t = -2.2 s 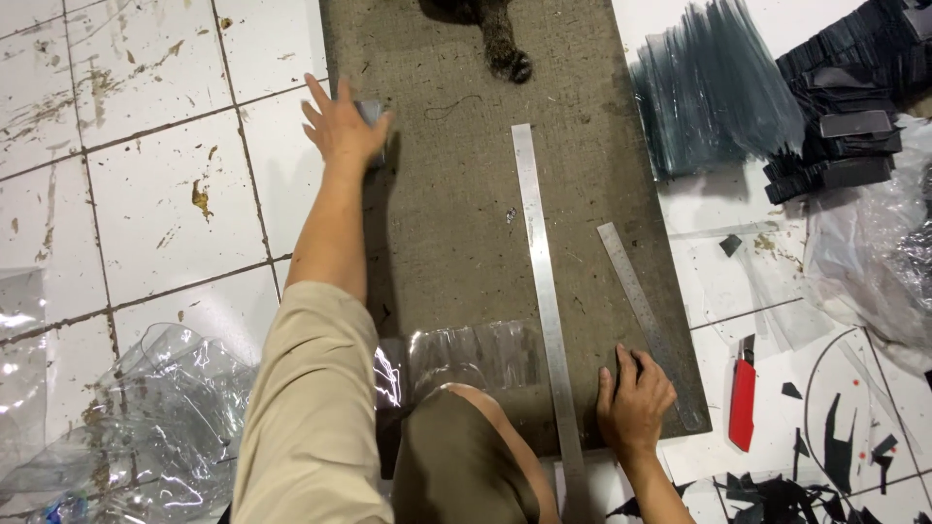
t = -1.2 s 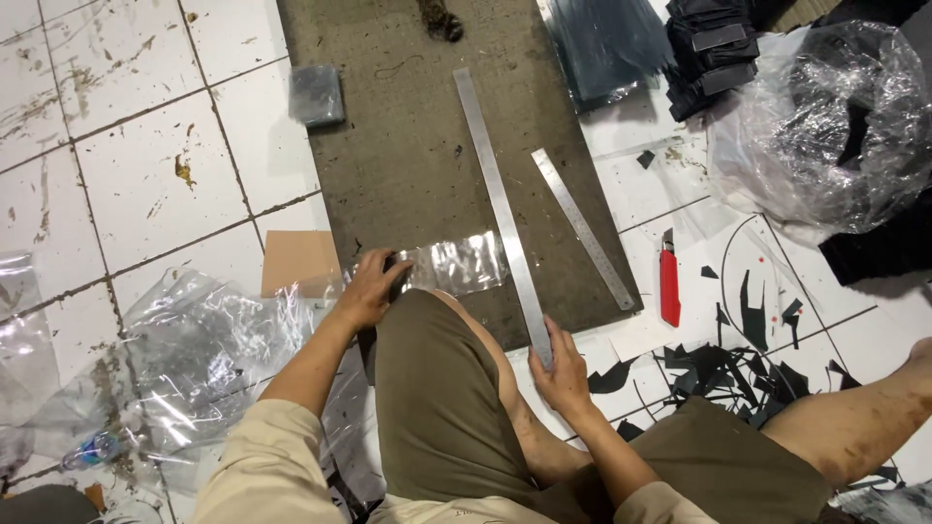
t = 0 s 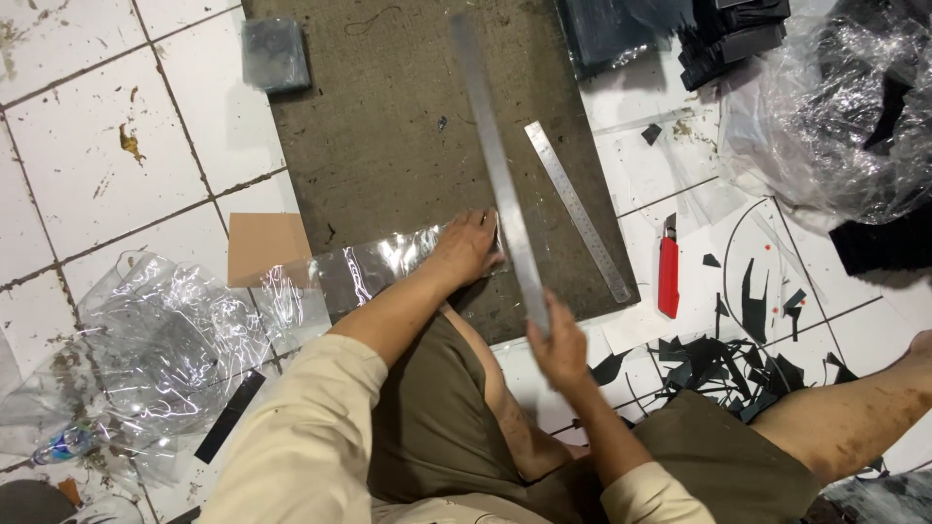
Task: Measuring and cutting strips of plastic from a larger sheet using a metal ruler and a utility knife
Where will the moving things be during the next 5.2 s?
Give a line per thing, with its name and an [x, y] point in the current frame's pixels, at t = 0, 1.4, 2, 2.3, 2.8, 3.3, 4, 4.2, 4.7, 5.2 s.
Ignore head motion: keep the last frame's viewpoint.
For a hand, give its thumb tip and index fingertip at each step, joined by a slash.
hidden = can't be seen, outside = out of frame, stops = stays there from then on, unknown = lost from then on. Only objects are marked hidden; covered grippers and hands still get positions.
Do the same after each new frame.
long steel ruler: [502, 185] [539, 197] stops
long clear plastic strip: [396, 262] [307, 365] [309, 362] [340, 331] [365, 361] [341, 389] [378, 391] [390, 387] [426, 375] [462, 333]
left hand: [498, 259]/[489, 214] [386, 401]/[369, 400] [383, 380]/[374, 384] [352, 342]/[344, 338] [220, 339]/[222, 339] [463, 476]/[458, 465] [443, 413]/[430, 409] [372, 408]/[359, 411] [304, 378]/[301, 378] [292, 361]/[290, 364]
right hand: [529, 321]/[544, 292] [489, 335]/[478, 344] [488, 316]/[477, 327] [539, 341]/[524, 342] [626, 365]/[634, 354] [629, 409]/[629, 418] [623, 410]/[620, 406] [619, 403]/[617, 387] [713, 378]/[716, 370] [742, 273]/[740, 283]

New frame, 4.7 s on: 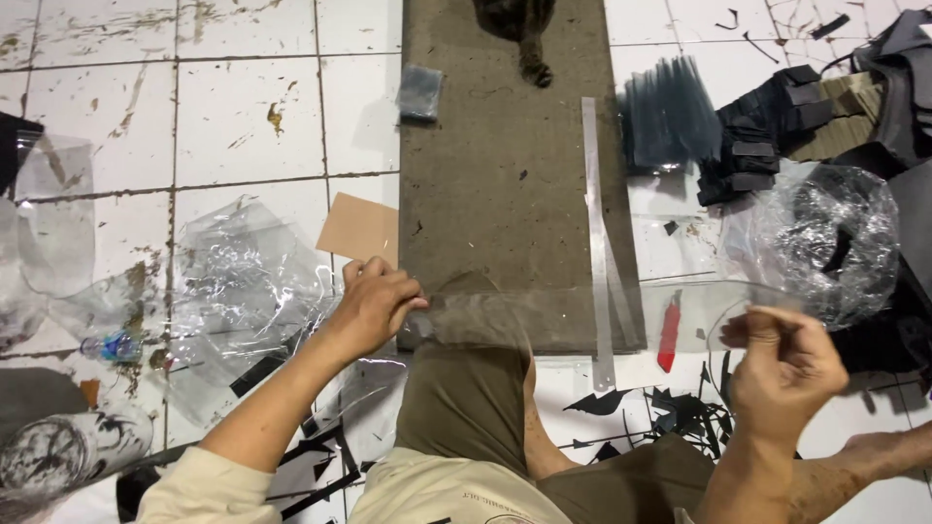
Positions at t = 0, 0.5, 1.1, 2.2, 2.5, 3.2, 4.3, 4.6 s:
long steel ruler: [597, 240] [597, 240] [597, 240] [597, 240] [597, 240] [597, 240] [585, 241] [556, 235]
long clear plastic strip: [524, 317] [530, 295] [531, 270] [541, 281] [481, 258] [471, 253] [469, 269] [472, 273]
left hand: [422, 304]/[418, 305] [393, 303]/[388, 306] [497, 289]/[494, 233] [372, 278]/[367, 281] [350, 247]/[339, 248] [458, 274]/[462, 249] [506, 318]/[524, 293] [511, 321]/[522, 286]
right hand: [752, 310]/[753, 308] [759, 277]/[758, 283] [681, 292]/[673, 301] [652, 289]/[651, 293] [577, 267]/[575, 272] [510, 295]/[521, 269] [571, 377]/[596, 359] [532, 388]/[551, 366]

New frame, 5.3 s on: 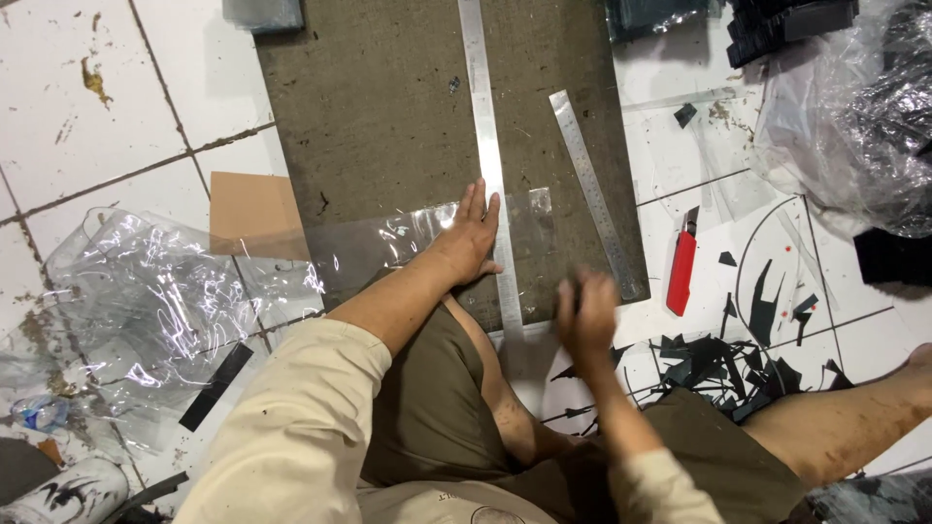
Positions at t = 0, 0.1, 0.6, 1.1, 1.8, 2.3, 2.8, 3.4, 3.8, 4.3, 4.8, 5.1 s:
short steel ruler: [596, 194] [596, 194] [610, 223] [626, 241] [623, 240] [622, 242] [623, 244] [621, 244] [622, 245] [624, 245] [620, 198] [616, 198]
left hand: [495, 274]/[493, 198] [496, 276]/[503, 201] [495, 287]/[503, 209] stops
right hand: [561, 283]/[572, 273] [584, 233]/[604, 220] [629, 232]/[626, 229] [600, 236]/[615, 242] [598, 238]/[612, 241] [596, 240]/[614, 244] [598, 240]/[615, 245] [596, 239]/[615, 245] [597, 242]/[615, 247] [597, 240]/[616, 246] [593, 194]/[610, 197] [593, 196]/[610, 199]

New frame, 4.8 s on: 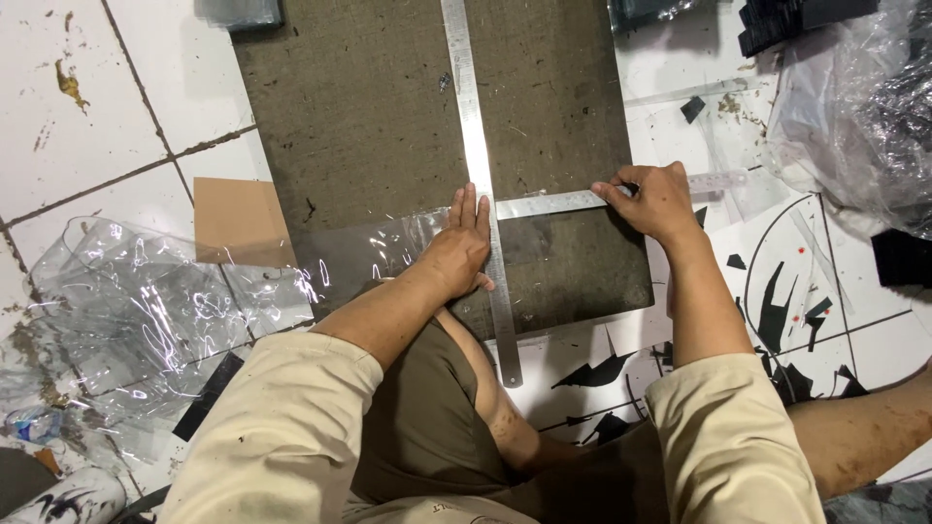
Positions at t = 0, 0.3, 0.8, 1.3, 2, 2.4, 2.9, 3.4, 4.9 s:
short steel ruler: [623, 194] [620, 193] [622, 193] [622, 193] [626, 244] [624, 245] [625, 243] [579, 215] [579, 215]
red utility knife: [690, 262] [690, 262] [690, 262] [690, 262] [690, 262] [690, 262] [690, 262] [672, 279] [468, 308]
left hand: [488, 295]/[481, 201] [488, 292]/[482, 201] [489, 292]/[482, 200] [489, 293]/[480, 201] [489, 289]/[480, 197] [491, 289]/[481, 195] [491, 287]/[480, 194] [487, 284]/[482, 194] [492, 262]/[484, 195]
right hand: [596, 188]/[613, 191] [596, 190]/[613, 193] [595, 189]/[614, 192] [594, 189]/[613, 191] [604, 241]/[619, 241] [600, 240]/[617, 239] [602, 238]/[617, 240] [643, 253]/[680, 235] [528, 331]/[522, 282]

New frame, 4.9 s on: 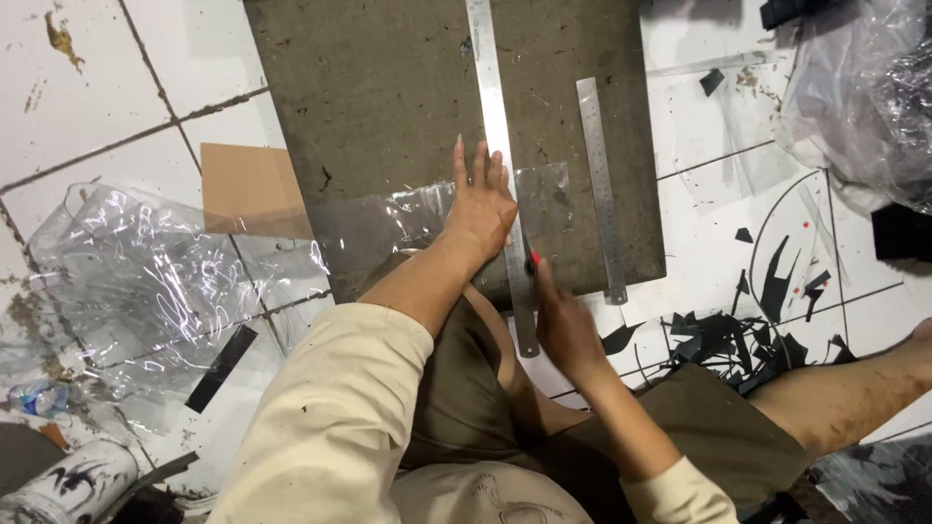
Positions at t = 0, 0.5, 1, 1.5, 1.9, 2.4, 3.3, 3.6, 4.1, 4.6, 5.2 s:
red utility knife: [540, 274] [544, 211] [541, 267] [547, 214] [532, 210] [553, 210] [649, 257] [687, 252] stops
long clear plastic strip: [400, 226] [400, 226] [400, 226] [400, 226] [400, 226] [400, 226] [400, 226] [400, 226] [400, 226] [400, 226] [370, 204]
small clear plastic piece: hidden hidden hidden hidden hidden hidden [541, 200] [541, 200] [530, 183] outside outside
left hand: [510, 241]/[501, 173] [506, 249]/[500, 173] [506, 245]/[500, 169] [505, 244]/[500, 169] [507, 239]/[500, 165] [508, 237]/[502, 163] [519, 215]/[512, 154] [512, 224]/[511, 162] [510, 187]/[505, 162] outside [367, 239]/[379, 168]
right hand: [546, 309]/[540, 260] [535, 224]/[532, 184] [543, 297]/[538, 250] [543, 240]/[543, 199] [535, 239]/[528, 193] [554, 238]/[552, 197] [641, 283]/[650, 244] [664, 269]/[685, 237] [551, 182]/[565, 170] [523, 185]/[536, 167] [507, 229]/[531, 200]

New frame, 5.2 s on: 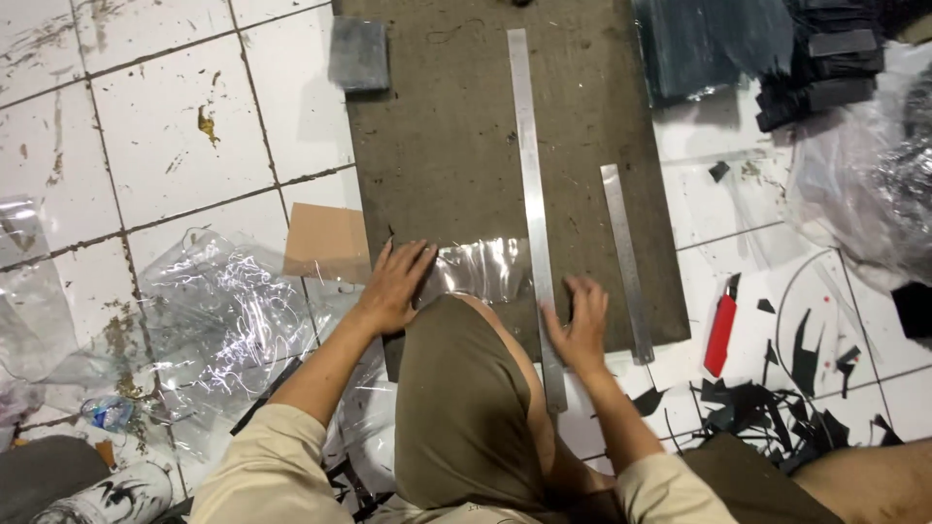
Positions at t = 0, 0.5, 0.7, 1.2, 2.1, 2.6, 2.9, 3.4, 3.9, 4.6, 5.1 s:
long steel ruler: [534, 218] [539, 248] [547, 249] [535, 235] [498, 218] [502, 224] stops
short steel ruler: [626, 263] [626, 263] [626, 263] [626, 263] [610, 272] [635, 297] [635, 286] [629, 285] [629, 286] [632, 286] [631, 278]
long clear plastic strip: [422, 274] [434, 274] [441, 275] [447, 285] [436, 285] stops
left hand: [416, 303]/[435, 244] [442, 284]/[456, 262] [476, 301]/[481, 258] [504, 301]/[519, 276] [497, 304]/[517, 248] [502, 307]/[520, 251] [501, 306]/[517, 248] [504, 320]/[503, 236] stops
right hand: [541, 303]/[563, 278] [553, 384]/[570, 349] [557, 385]/[574, 351] [545, 389]/[557, 357] [605, 291]/[627, 276] [619, 288]/[634, 296] [607, 282]/[626, 290] [603, 282]/[623, 289] [602, 284]/[622, 289] [605, 284]/[625, 292] [610, 274]/[629, 279]

